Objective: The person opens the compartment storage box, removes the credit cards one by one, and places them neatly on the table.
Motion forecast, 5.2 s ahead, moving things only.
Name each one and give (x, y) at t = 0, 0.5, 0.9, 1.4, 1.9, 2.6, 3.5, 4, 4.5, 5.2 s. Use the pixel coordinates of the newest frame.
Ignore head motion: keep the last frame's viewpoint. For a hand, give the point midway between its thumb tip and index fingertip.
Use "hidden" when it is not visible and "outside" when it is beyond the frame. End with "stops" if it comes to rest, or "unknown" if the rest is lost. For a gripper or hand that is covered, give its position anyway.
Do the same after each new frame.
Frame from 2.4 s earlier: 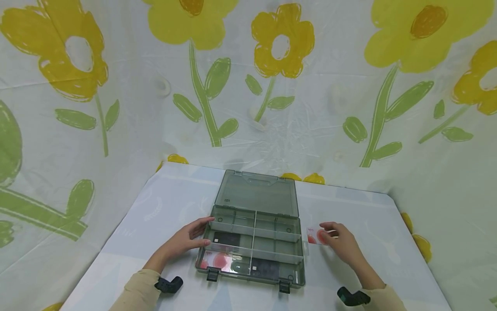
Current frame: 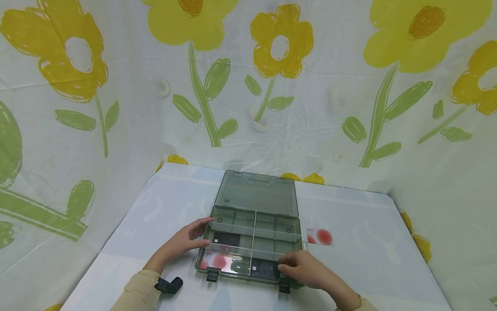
right hand: (277, 269) (274, 270) (275, 269) (274, 269) (277, 267) (278, 264) (276, 262) (276, 260) (271, 255) (264, 259)

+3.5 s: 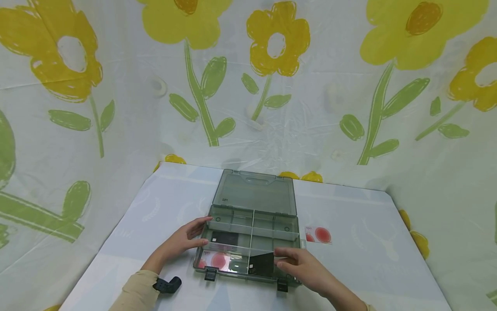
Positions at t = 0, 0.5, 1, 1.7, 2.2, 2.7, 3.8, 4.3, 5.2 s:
black credit card: (262, 264) (261, 264) (260, 264) (260, 264) (260, 263) (262, 264) (266, 263) (274, 259) (299, 251)
right hand: (274, 261) (274, 259) (269, 254) (262, 258) (263, 259) (266, 258) (275, 256) (283, 254) (308, 245)

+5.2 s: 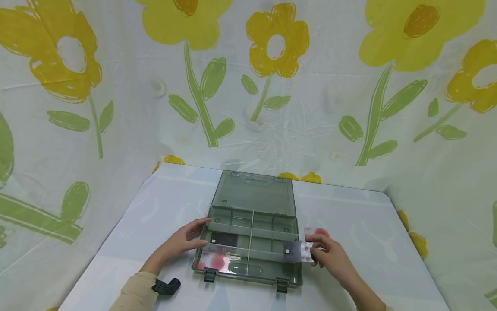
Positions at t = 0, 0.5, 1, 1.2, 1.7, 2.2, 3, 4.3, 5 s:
black credit card: (298, 251) (309, 251) (322, 251) stops
right hand: (307, 246) (318, 247) (331, 248) (333, 250) (329, 251) (327, 252) (327, 253) (328, 251) (323, 247)

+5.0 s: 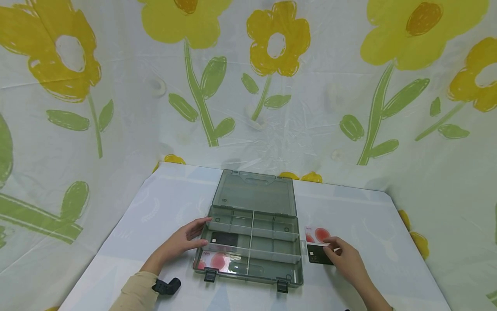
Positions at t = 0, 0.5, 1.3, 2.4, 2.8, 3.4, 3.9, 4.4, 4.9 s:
right hand: (323, 247) (316, 245) (289, 240) (252, 233) (240, 232) (228, 235) (226, 243) (223, 239) (223, 240)

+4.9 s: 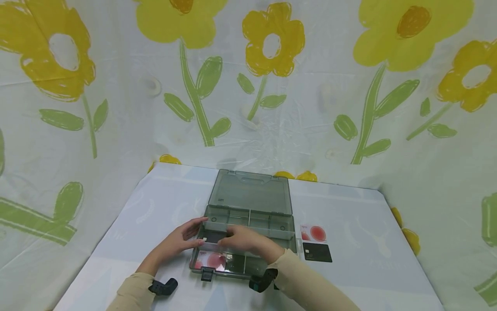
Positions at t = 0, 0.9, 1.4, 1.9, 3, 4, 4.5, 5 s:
black credit card: (215, 238) (215, 236) (213, 236) (213, 235) (212, 235) (217, 232) (221, 233) (227, 233)
right hand: (219, 239) (221, 236) (219, 236) (217, 229) (212, 231) (221, 227) (226, 228) (233, 229)

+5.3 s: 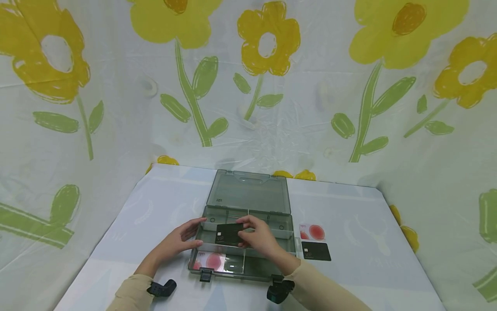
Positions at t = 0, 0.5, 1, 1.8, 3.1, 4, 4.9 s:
black credit card: (229, 234) (237, 233) (246, 232) (263, 234) (294, 233) (322, 238) (341, 248)
right hand: (235, 230) (243, 228) (252, 228) (270, 230) (302, 230) (332, 234) (351, 242)

